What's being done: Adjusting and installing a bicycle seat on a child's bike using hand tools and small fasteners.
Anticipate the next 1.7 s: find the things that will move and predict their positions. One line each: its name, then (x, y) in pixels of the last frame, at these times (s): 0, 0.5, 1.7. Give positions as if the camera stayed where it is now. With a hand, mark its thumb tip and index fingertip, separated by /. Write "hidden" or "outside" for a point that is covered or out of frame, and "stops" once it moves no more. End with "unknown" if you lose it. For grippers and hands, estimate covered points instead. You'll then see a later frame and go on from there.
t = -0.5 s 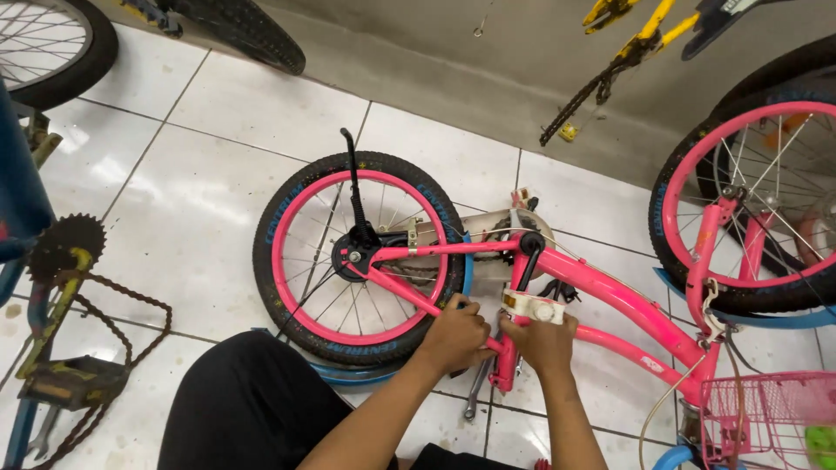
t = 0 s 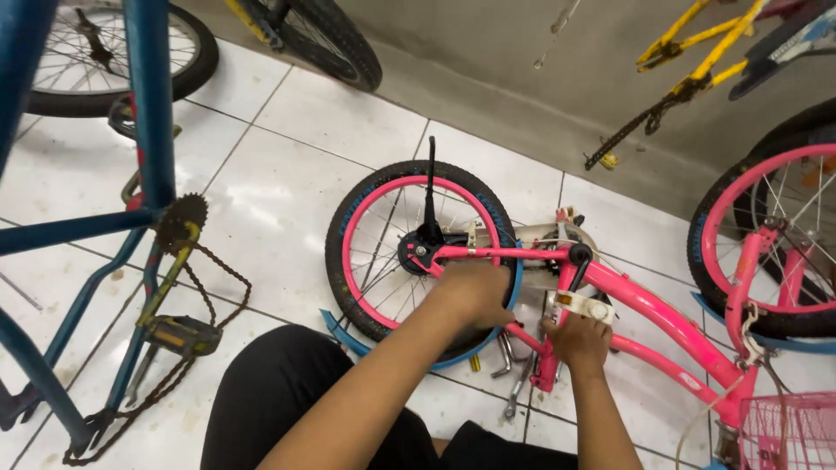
left hand: (515, 318)/(494, 293) (418, 205)/(397, 172) (431, 193)/(419, 193)
right hand: (539, 319)/(572, 327) (549, 322)/(573, 341) (479, 228)/(496, 212)

